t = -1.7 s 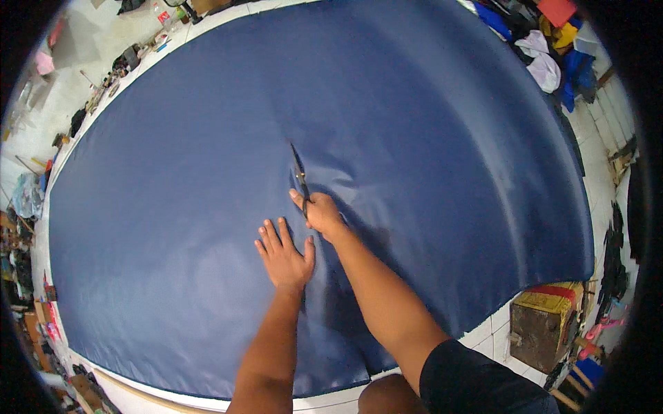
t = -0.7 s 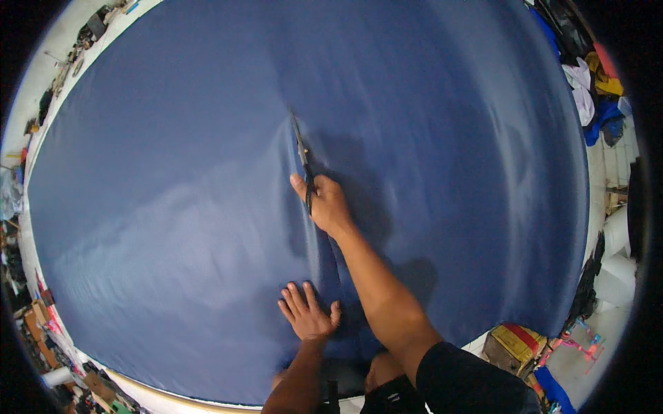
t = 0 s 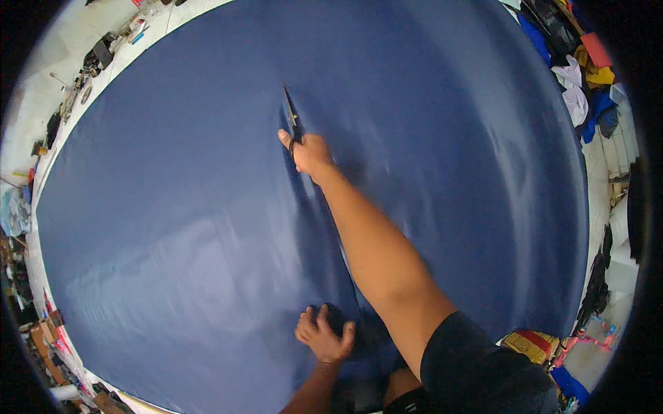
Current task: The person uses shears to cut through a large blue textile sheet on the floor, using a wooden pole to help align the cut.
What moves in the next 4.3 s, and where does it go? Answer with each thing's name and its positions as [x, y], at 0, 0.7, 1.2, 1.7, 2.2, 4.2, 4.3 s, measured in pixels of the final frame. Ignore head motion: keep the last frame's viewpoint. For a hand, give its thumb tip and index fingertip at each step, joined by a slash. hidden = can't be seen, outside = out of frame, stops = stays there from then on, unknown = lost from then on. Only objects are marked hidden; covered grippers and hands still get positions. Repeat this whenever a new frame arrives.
large black-handled shears: [293, 122] [253, 41] outside outside outside [447, 407] [444, 409]
left hand: [347, 319]/[319, 305] [274, 146]/[248, 129] [279, 153]/[254, 138] [282, 164]/[256, 147] [282, 160]/[255, 144] outside outside
right hand: [280, 130]/[298, 151] [275, 115]/[288, 138] [263, 46]/[277, 67] [252, 19]/[264, 31] [270, 8]/[273, 25] [427, 388]/[432, 384] [430, 388]/[435, 384]

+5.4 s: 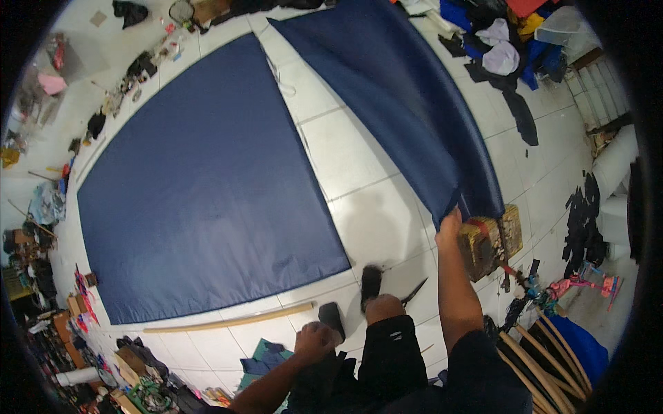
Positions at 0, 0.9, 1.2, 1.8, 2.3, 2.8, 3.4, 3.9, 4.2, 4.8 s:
large blue textile sheet: [399, 98] [380, 12] [358, 20] [278, 33] [168, 116] [96, 183] [61, 201] [55, 216] [51, 230] [54, 267]
left hand: [333, 341]/[324, 327] [442, 163]/[412, 121] [230, 286]/[228, 279] [127, 338]/[131, 336] [143, 379]/[149, 382] [75, 324]/[77, 327] [58, 265]/[60, 268] [46, 220]/[46, 218] [49, 217]/[50, 216] [55, 270]/[58, 268]
right hand: [454, 204]/[447, 201] [374, 70]/[388, 80] [344, 73]/[361, 80] [265, 163]/[285, 166] [175, 218]/[182, 215] [115, 246]/[121, 244] [78, 258]/[82, 259] [66, 266]/[68, 267] [63, 279]/[65, 279] [67, 300]/[69, 300]

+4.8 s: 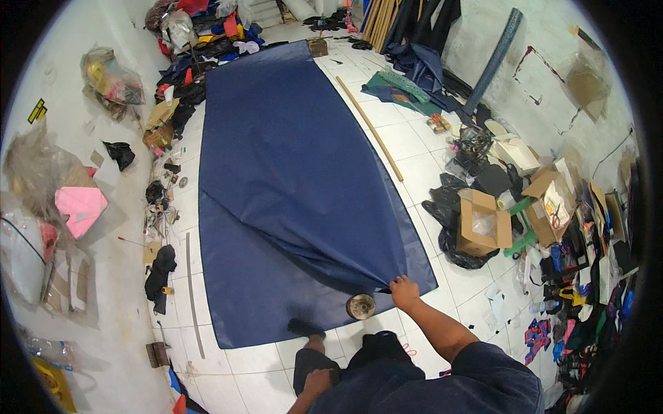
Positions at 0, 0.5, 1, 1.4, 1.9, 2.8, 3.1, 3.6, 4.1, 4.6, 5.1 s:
large blue textile sheet: [295, 171] [331, 209] [350, 225] [347, 229] [332, 242] [347, 238] [352, 243] [333, 265] [305, 262] [313, 260] [319, 248]
left hand: [332, 379]/[328, 372] [334, 382]/[333, 381] [334, 288]/[338, 270] [330, 283]/[331, 277] [335, 298]/[328, 288] [298, 280]/[283, 273] [276, 260]/[273, 257] [261, 312]/[255, 309] [247, 334]/[238, 337] [255, 331]/[255, 330] [284, 324]/[280, 323]
right hand: [393, 289]/[393, 287] [408, 297]/[405, 292] [393, 289]/[395, 285] [400, 290]/[402, 286] [416, 277]/[418, 273] [401, 294]/[403, 286] [393, 291]/[397, 284] [396, 289]/[396, 282] [397, 292]/[393, 283] [373, 307]/[379, 299] [362, 311]/[367, 305]

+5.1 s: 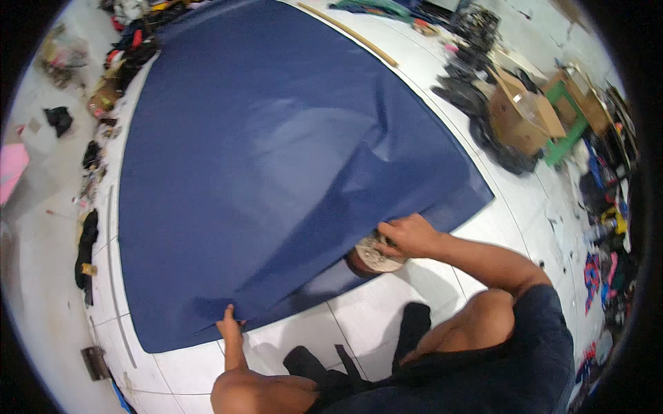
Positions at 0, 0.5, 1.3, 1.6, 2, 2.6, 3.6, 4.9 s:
large blue textile sheet: [280, 155] [304, 170] [322, 148] [328, 151] [339, 160] [342, 171] [320, 180] [239, 219]
round concrete-filled can weight: [375, 254] [382, 315] [386, 326] stops
left hand: [231, 304]/[228, 305] [231, 307]/[230, 309] [216, 315]/[220, 317] [225, 323]/[217, 316] [223, 325]/[216, 326] [222, 323]/[221, 330] [226, 324]/[227, 331] [158, 338]/[139, 342]
right hand: [382, 250]/[389, 235] [381, 322]/[380, 307] [452, 173]/[445, 177] [480, 168]/[482, 174] [484, 197]/[490, 198] [486, 197]/[489, 199] [401, 262]/[400, 245] [416, 277]/[415, 240]

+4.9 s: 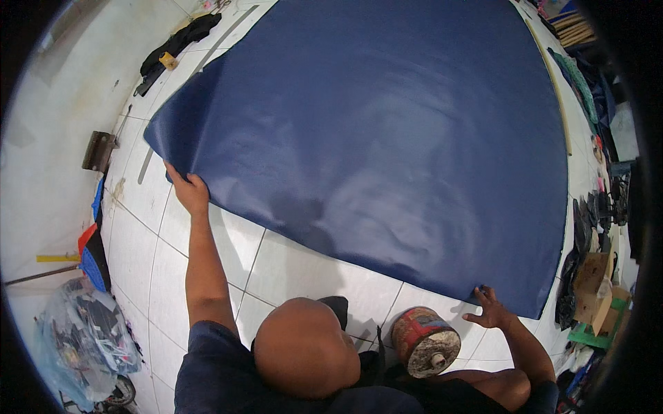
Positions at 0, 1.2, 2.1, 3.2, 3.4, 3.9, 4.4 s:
large blue textile sheet: [378, 135] [368, 54] stops
round concrete-filled can weight: [426, 343] [426, 343] [452, 326] [475, 266] stops
left hand: [187, 175]/[161, 166] [350, 245]/[344, 215] [340, 258]/[342, 213] [459, 360]/[426, 335] [449, 402]/[421, 377] unknown
right hand: [462, 319]/[480, 288] [460, 311]/[469, 288] [451, 336]/[459, 322] outside [544, 399]/[535, 402] [593, 340]/[586, 350] unknown

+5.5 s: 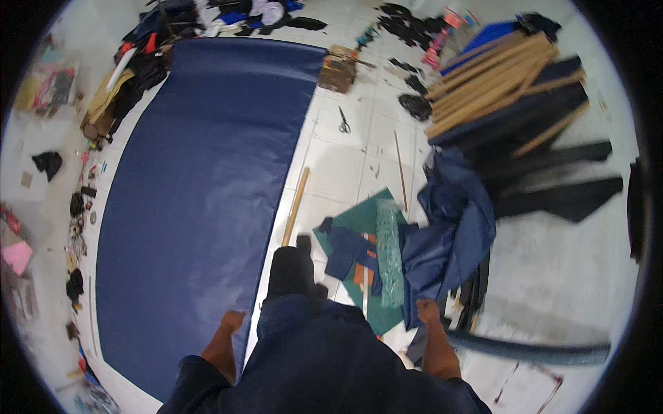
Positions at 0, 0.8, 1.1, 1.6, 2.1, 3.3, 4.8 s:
long wooden pole: [294, 207] [294, 207] [294, 207] [294, 207] [294, 207] [263, 177] [253, 129]
left hand: [244, 317]/[242, 316] [310, 145]/[300, 149] [377, 148]/[380, 152] [381, 238]/[381, 241] [278, 210]/[266, 217] [258, 227]/[257, 240] [273, 225]/[270, 239]
right hand: [417, 301]/[421, 305] [350, 116]/[348, 113] [380, 90]/[387, 89] [313, 109]/[315, 110] [303, 148]/[292, 148] [276, 177]/[266, 178] [285, 121]/[281, 114]

